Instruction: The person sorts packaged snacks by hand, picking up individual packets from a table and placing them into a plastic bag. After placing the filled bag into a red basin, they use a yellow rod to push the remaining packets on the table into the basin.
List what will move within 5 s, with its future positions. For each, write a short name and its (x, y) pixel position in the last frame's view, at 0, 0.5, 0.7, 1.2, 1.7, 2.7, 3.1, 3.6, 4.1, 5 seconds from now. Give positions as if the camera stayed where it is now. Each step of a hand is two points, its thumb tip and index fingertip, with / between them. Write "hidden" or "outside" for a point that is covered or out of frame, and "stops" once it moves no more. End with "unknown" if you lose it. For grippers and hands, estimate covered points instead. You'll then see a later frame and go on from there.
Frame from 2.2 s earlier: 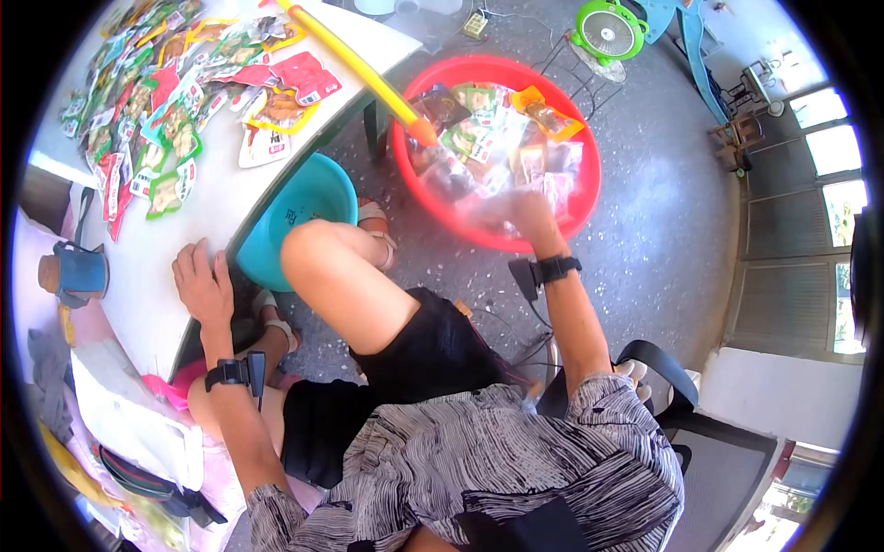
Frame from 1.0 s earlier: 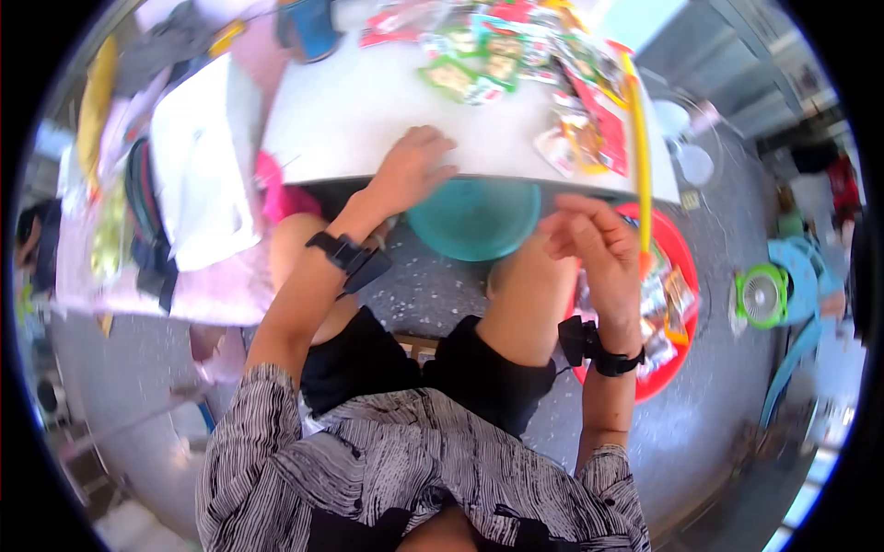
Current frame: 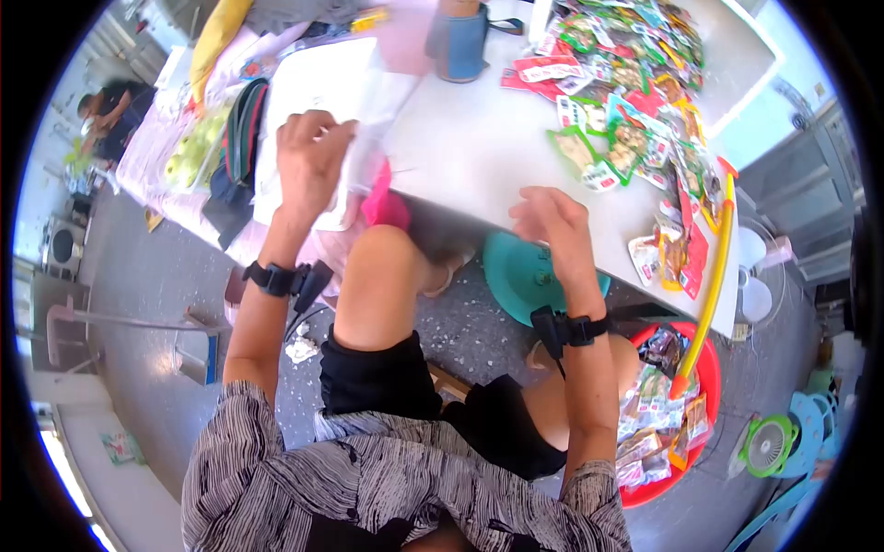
clear plastic bag: (376, 117) (534, 172) (554, 169) (546, 160) (541, 162) (484, 145) (482, 139) (469, 142) (491, 149) (490, 156)
green-edged snack packet: (583, 156) (583, 156) (583, 156) (583, 156) (583, 156) (578, 153) (581, 151) (563, 194) (547, 217) (509, 159)
left hand: (346, 139)/(352, 127) (519, 138)/(512, 131) (538, 181)/(535, 169) (540, 211)/(536, 200) (515, 175)/(520, 164) (506, 192)/(510, 183) (506, 187)/(510, 179) (512, 184)/(506, 185) (514, 187)/(522, 175) (517, 198)/(527, 185)
right hand: (538, 192)/(521, 193) (538, 193)/(525, 195) (555, 185)/(545, 199) (548, 183)/(555, 206) (541, 192)/(553, 205) (555, 198)/(580, 175) (557, 176)/(586, 154) (588, 202)/(581, 198) (564, 214)/(556, 212) (542, 211)/(536, 197)

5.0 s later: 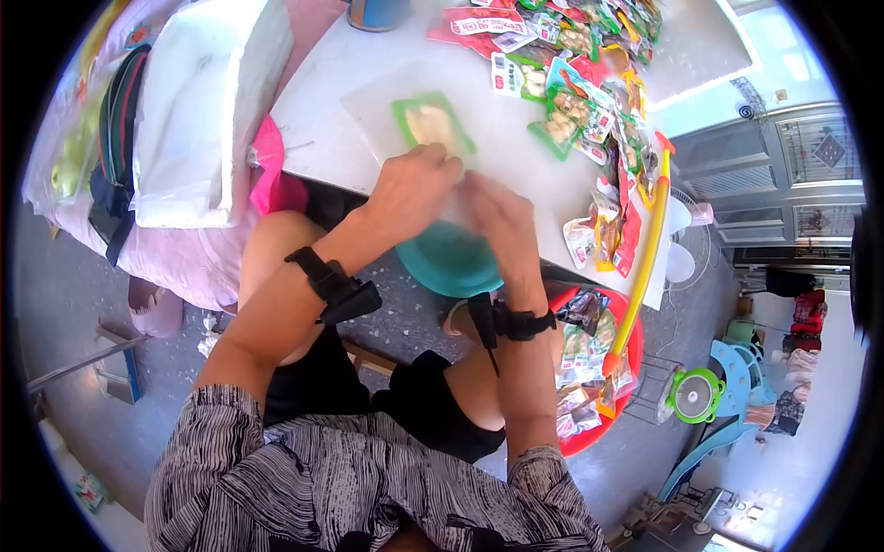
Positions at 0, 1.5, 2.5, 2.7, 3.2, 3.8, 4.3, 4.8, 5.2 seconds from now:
clear plastic bag: (410, 127) (393, 93) (406, 105) (408, 108) (405, 107) (411, 112) (407, 114) stops
green-edged snack packet: (432, 128) (404, 87) (418, 94) (420, 97) (418, 98) (423, 102) (421, 103) (418, 102) (405, 95)
green-edged snack packet: (519, 77) (519, 74) (468, 156) (471, 181) (520, 208) (502, 185) (548, 219) (500, 197) (465, 147)
left hand: (441, 179)/(454, 163) (415, 148)/(415, 146) (428, 137)/(426, 136) (426, 133)/(423, 133) (440, 151)/(442, 143) (447, 165)/(449, 157) (446, 166)/(442, 160) (443, 163)/(443, 158) (449, 168)/(452, 155)
right hand: (473, 196)/(465, 177) (486, 98)/(507, 80) (471, 166)/(520, 125) (485, 180)/(530, 155) (561, 210)/(556, 211) (469, 225)/(511, 175) (578, 232)/(570, 230) (537, 207)/(528, 198) (479, 179)/(478, 165)

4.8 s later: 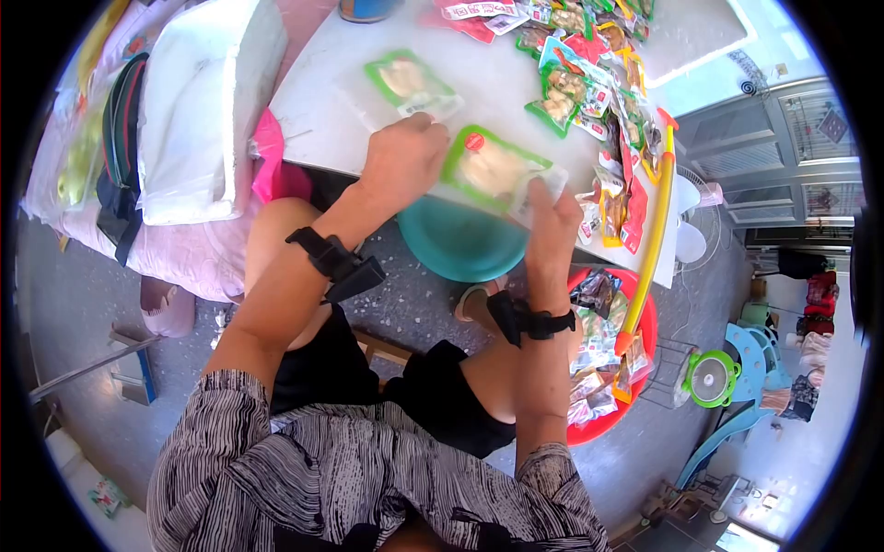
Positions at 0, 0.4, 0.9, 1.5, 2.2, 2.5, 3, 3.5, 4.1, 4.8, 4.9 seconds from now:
green-edged snack packet: (410, 84) (396, 78) (407, 75) (414, 74) (430, 84) (428, 81) (426, 78) (423, 76) (417, 75) (421, 76) (424, 78)
green-edged snack packet: (500, 174) (460, 127) (388, 108) (373, 92) (384, 96) (383, 94) (380, 91) stops
yellow-edged snack packet: (612, 211) (612, 211) (612, 211) (612, 211) (612, 211) (604, 201) (606, 205) (609, 209) (609, 209) (586, 184) (557, 171)
red snack packet: (635, 218) (635, 218) (635, 218) (635, 218) (635, 218) (640, 207) (632, 207) (632, 207) (632, 207) (626, 175) (620, 158)
white snack packet: (588, 218) (588, 218) (588, 218) (588, 218) (588, 218) (588, 218) hidden hidden hidden (569, 189) (539, 162)
green packet of round snacks: (559, 97) (559, 97) (559, 97) (559, 97) (559, 97) (559, 97) (559, 97) (518, 94) (488, 72) stops
right hand: (536, 181)/(527, 173) (476, 156)/(475, 143) (445, 144)/(439, 154) (426, 135)/(419, 141) (576, 189)/(571, 188) (610, 210)/(625, 211) (612, 175)/(627, 170) (542, 86)/(544, 77) (551, 117)/(565, 113) (572, 183)/(607, 179) (562, 160)/(596, 161)

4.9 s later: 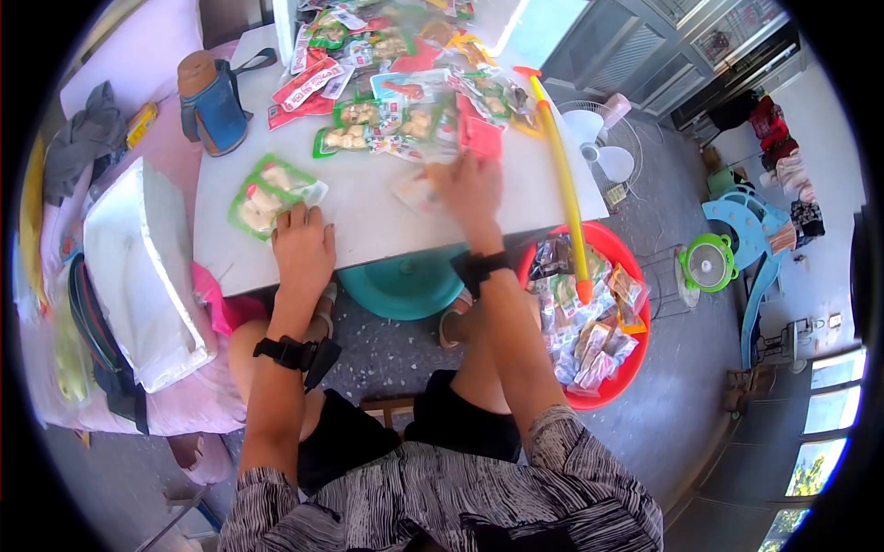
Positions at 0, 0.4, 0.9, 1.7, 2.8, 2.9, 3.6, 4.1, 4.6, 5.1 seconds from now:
green-edged snack packet: (287, 179) (288, 179) (288, 178) (286, 179) (281, 187) (277, 187) (271, 183) (272, 181) (270, 180) (265, 178)
green-edged snack packet: hidden hidden hidden (389, 106) (433, 204) (397, 232) (341, 208) (339, 200) (318, 205) (314, 200)
yellow-edged snack packet: (435, 186) (364, 180) stops
red snack packet: (481, 141) (398, 119) (389, 151) stops
red snack packet: (467, 117) (467, 117) (458, 126) hidden (402, 142) stops
white snack packet: (414, 189) (340, 164) (340, 164) hidden hidden hidden hidden hidden hidden hidden
left hand: (328, 230)/(316, 215) (328, 228)/(317, 212) (327, 228)/(317, 212) (325, 230)/(315, 211) (312, 227)/(311, 220) (311, 227)/(310, 218) (315, 231)/(313, 222) (318, 232)/(312, 227) (321, 233)/(317, 231) (321, 236)/(317, 236)
right hand: (435, 174)/(466, 156) (387, 144)/(393, 131) (480, 123)/(480, 127) (393, 138)/(391, 143) (443, 203)/(436, 199) (409, 223)/(405, 216) (350, 205)/(352, 205) (349, 199)/(354, 191) (336, 214)/(335, 206) (332, 204)/(331, 202)

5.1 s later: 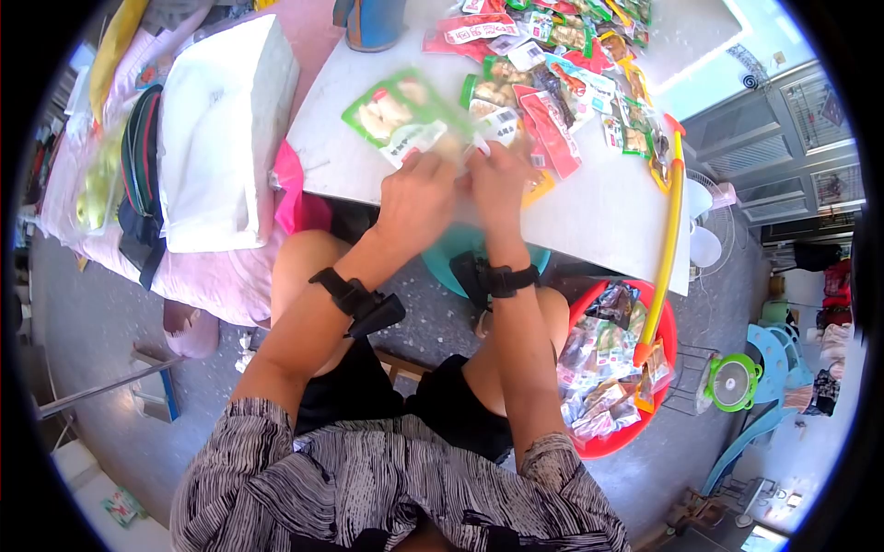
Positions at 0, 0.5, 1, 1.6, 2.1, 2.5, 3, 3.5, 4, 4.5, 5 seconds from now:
clear plastic bag: (412, 124) (399, 124) (395, 122) (390, 120) (391, 116) (394, 126) (410, 127) (425, 140) (593, 415) (633, 391) (622, 350)
green-edged snack packet: (416, 92) (402, 90) (398, 91) hidden hidden hidden hidden hidden hidden hidden hidden
green-edged snack packet: (391, 121) (380, 119) (373, 119) (377, 118) (376, 117) (376, 124) (387, 125) (409, 133) (573, 387) (623, 357) (642, 343)
green-edged snack packet: (453, 141) (439, 137) (430, 135) (410, 106) (407, 102) (413, 117) hidden hidden hidden hidden hidden
left hand: (446, 180)/(443, 179) (435, 177)/(434, 174) (424, 167)/(425, 162) (428, 174)/(429, 167) (420, 170)/(425, 166) (423, 186)/(417, 181) (432, 193)/(428, 165) (446, 190)/(449, 184) (436, 286)/(440, 269) (408, 281)/(409, 272) (406, 276)/(405, 266)
right hand: (471, 155)/(468, 152) (455, 164)/(450, 153) (452, 163)/(452, 165) (444, 152)/(430, 150) (432, 145)/(416, 135) (507, 151)/(507, 149) (465, 144)/(476, 136) (417, 149)/(428, 161) (605, 410)/(585, 400) (627, 385)/(625, 382) (573, 356)/(570, 352)

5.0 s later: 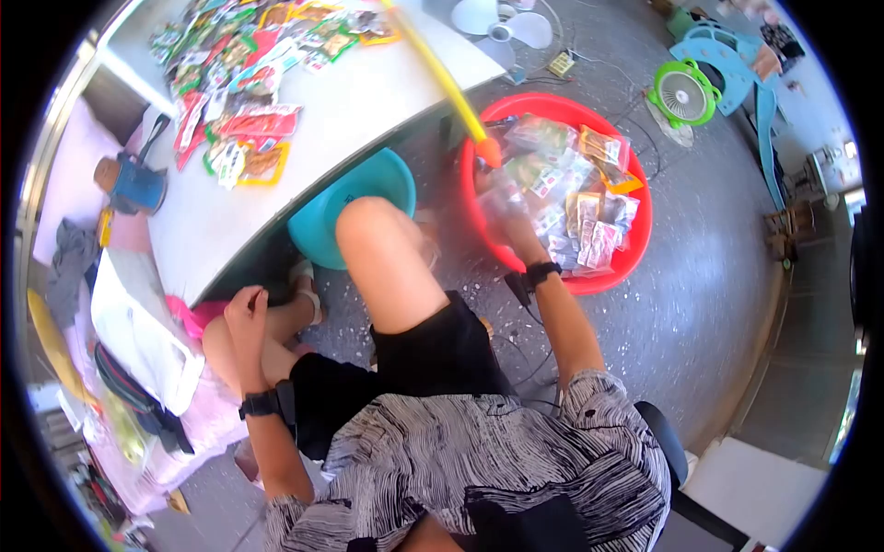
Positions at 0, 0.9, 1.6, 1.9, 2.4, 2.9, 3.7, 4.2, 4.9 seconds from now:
red snack packet: (261, 120) (261, 120) (261, 120) (261, 120) (261, 120) (261, 120) (261, 120) (257, 121) (245, 199)
clear plastic bag: hidden hidden (164, 261) (201, 215) (199, 216) (194, 216) (196, 204) (192, 217) (181, 237)
left hand: (262, 294)/(259, 290) (175, 369)/(174, 373) (194, 236)/(194, 236) (232, 207)/(231, 213) (247, 210)/(227, 217) (215, 211)/(215, 220) (196, 235)/(191, 217) (222, 230)/(217, 223) (213, 227)/(212, 233)
right hand: (492, 214)/(492, 214) (183, 253)/(181, 254) (200, 224)/(204, 231) (236, 182)/(244, 187) (229, 188)/(243, 193) (222, 193)/(237, 197) (220, 198)/(223, 192) (277, 131)/(273, 110) (255, 183)/(257, 184)

